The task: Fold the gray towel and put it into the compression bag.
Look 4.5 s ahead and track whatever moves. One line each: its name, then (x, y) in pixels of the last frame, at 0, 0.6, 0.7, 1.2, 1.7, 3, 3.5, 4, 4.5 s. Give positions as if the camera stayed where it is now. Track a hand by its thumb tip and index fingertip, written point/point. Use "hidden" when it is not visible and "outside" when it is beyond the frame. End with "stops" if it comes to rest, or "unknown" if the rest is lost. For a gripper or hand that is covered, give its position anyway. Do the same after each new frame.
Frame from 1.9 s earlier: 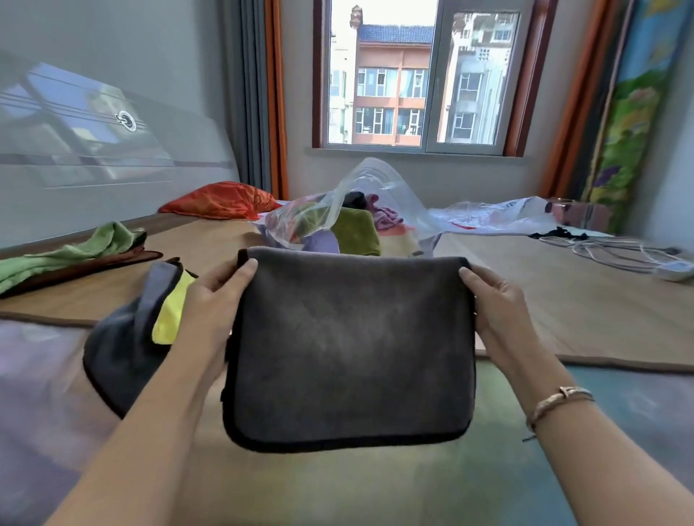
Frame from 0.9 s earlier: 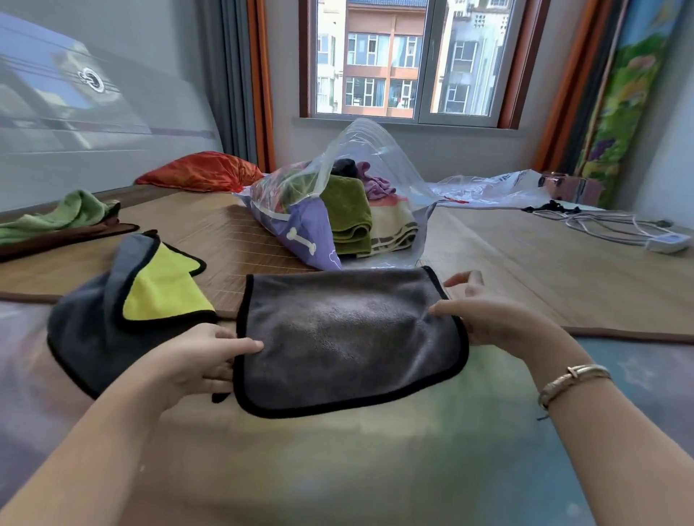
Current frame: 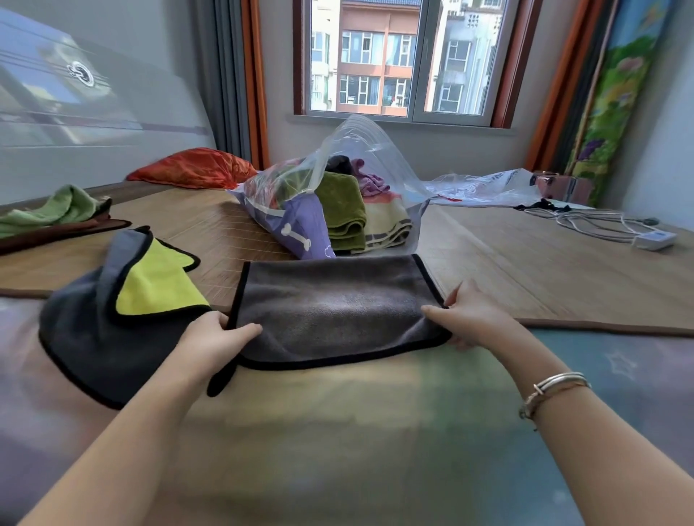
gray towel with yellow lining: (336, 311) (336, 308) (334, 304) (360, 285) (364, 338) (316, 322) (378, 262) (369, 205) (379, 208)
clear and purple compression bag: (336, 195) (336, 195) (336, 195) (336, 195) (336, 195) (336, 195) (336, 195) (343, 193) (356, 190)
left hand: (259, 324)/(243, 332) (254, 335)/(258, 336) (252, 319)/(258, 328) (217, 228)/(239, 222) (271, 301)/(257, 288) (300, 283)/(312, 246) (333, 251)/(330, 187) (330, 168)/(328, 131) (351, 161)/(368, 156)
right hand: (424, 306)/(449, 301) (436, 320)/(433, 312) (438, 318)/(439, 309) (497, 229)/(473, 198) (448, 301)/(474, 315) (324, 279)/(309, 259) (405, 236)/(389, 240) (381, 183)/(377, 179) (398, 170)/(397, 169)

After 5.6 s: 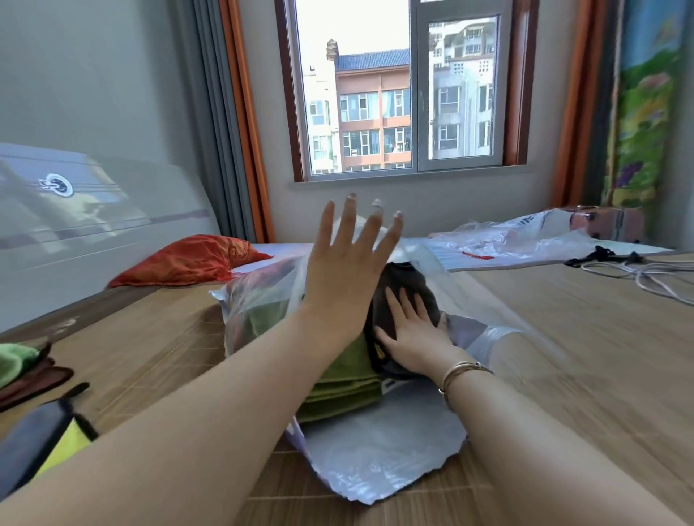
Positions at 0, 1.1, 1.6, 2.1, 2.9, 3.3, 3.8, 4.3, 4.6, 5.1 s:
gray towel with yellow lining: (403, 309) (389, 301) (381, 433) stops
gray towel with yellow lining: (43, 439) (43, 439) outside (128, 514) outside outside outside outside outside outside
clear and purple compression bag: (363, 352) (336, 361) outside stops
left hand: (355, 267)/(390, 208) (350, 275)/(337, 203) outside outside outside outside outside unknown
right hand: (374, 324)/(388, 286) (375, 330)/(380, 300) outside outside outside unknown

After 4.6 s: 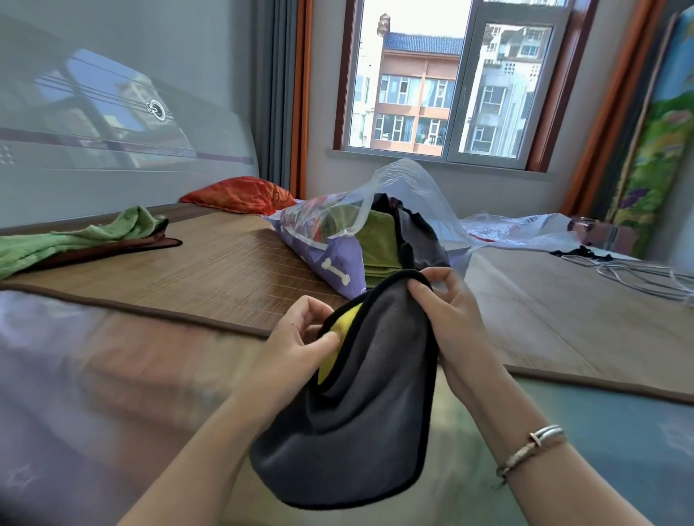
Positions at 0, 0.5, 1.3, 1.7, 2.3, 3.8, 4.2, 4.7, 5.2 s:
gray towel with yellow lining: (358, 396) (359, 390) (378, 382) (347, 374) (347, 394) (335, 364) (342, 334) (345, 346) (388, 322)
left hand: (339, 333)/(337, 329) (311, 324)/(311, 320) (278, 242)/(291, 261) (296, 267)/(290, 263) (316, 354)/(329, 342) (284, 435)/(313, 345) (290, 322)/(294, 335) (309, 318)/(280, 319) (378, 271)/(380, 253)
right hand: (408, 278)/(415, 276) (421, 279)/(417, 273) (439, 239)/(445, 229) (393, 264)/(398, 261) (396, 331)/(414, 357) (384, 324)/(383, 325) (392, 299)/(398, 312) (372, 323)/(395, 311) (390, 285)/(362, 257)

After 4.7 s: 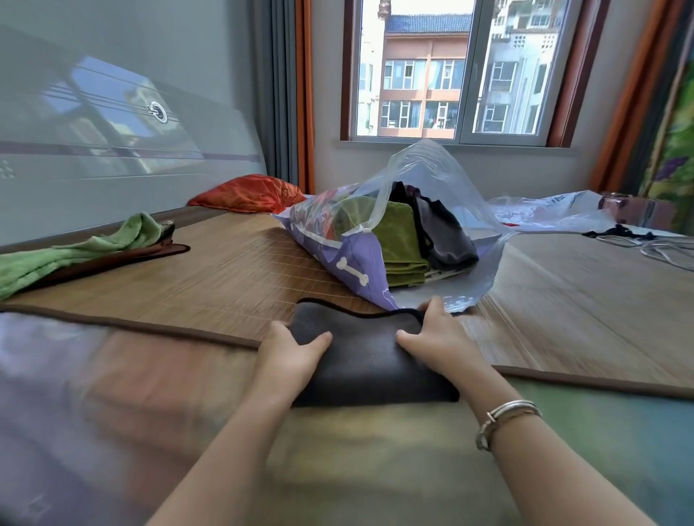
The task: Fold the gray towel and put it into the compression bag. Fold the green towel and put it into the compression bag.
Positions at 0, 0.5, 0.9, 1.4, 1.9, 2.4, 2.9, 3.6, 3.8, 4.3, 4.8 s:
gray towel with yellow lining: (369, 356) (416, 333) (422, 235) (415, 249) (384, 227) (397, 223) (385, 222) stops
light green lettered towel: (76, 253) (76, 253) (76, 253) (76, 253) (76, 253) (76, 253) (76, 253) (76, 253) (76, 253) (76, 253) (8, 309)
gray towel with brown lining: (119, 259) (119, 259) (119, 259) (119, 259) (119, 259) (119, 259) (119, 259) (119, 259) (119, 259) (119, 259) (151, 260)
clear and purple compression bag: (399, 228) (399, 228) (398, 250) (403, 257) (408, 248) (408, 252) (408, 249) (391, 233) stops
left hand: (326, 328)/(295, 329) (404, 274)/(405, 252) (402, 196)/(360, 170) (396, 172)/(382, 180) (369, 141)/(374, 153) (381, 148)/(376, 162) (369, 146)/(359, 164) (301, 219)/(285, 231) (221, 264)/(210, 266) (72, 292)/(59, 284) (82, 276)/(93, 283)
right hand: (397, 329)/(422, 313) (419, 289)/(383, 257) (443, 209)/(445, 196) (421, 204)/(421, 205) (386, 186)/(388, 184) (374, 224)/(373, 196) (347, 215)/(351, 192) (358, 253)/(353, 247) (285, 291)/(276, 272) (197, 295)/(194, 281) (201, 290)/(195, 279)

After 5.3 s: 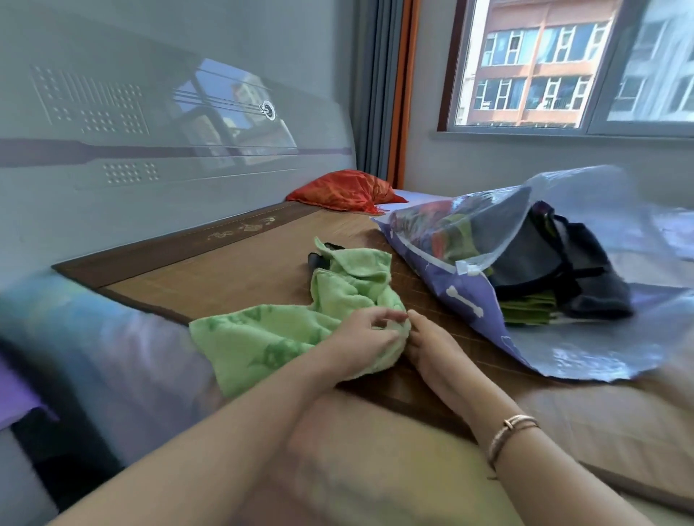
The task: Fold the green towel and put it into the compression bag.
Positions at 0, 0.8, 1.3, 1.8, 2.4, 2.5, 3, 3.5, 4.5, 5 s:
light green lettered towel: (309, 320) (446, 475) (495, 496) (551, 510) (651, 397) (642, 408) (560, 501) (516, 455) (505, 458) (500, 455)
gray towel with brown lining: (319, 261) (388, 322) stops
left hand: (395, 332)/(408, 317) (428, 395)/(426, 390) (488, 429)/(493, 423) (469, 305)/(488, 333) outside outside/(566, 38) (446, 369)/(396, 325) outside outside outside
right hand: (404, 313)/(381, 319) (536, 410)/(520, 417) (640, 407)/(594, 385) outside unknown

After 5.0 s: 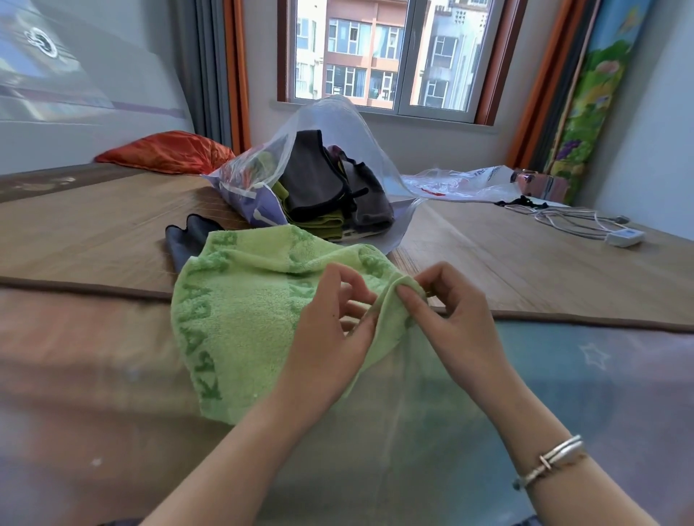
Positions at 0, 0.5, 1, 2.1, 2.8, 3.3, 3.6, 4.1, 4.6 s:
light green lettered towel: (282, 314) (291, 313) (316, 244) (317, 265) (327, 338) (324, 340) (317, 333) (358, 208) (356, 182)
clear and purple compression bag: (317, 179) (317, 179) (317, 179) (317, 179) (317, 179) (317, 179) (317, 179) (317, 179) (323, 206)
left hand: (388, 304)/(370, 297) (360, 335)/(349, 354) (189, 238)/(186, 249) (170, 115)/(163, 70) (184, 427)/(202, 409) (240, 365)/(216, 356) (232, 333)/(212, 313) (366, 159)/(329, 164) (333, 159)/(325, 153)
right hand: (395, 285)/(409, 296) (409, 269)/(421, 249) (442, 168)/(450, 166) (436, 121)/(443, 120) (444, 340)/(456, 327) (408, 314)/(407, 321) (393, 275)/(381, 269) (371, 153)/(339, 153) (393, 169)/(401, 171)

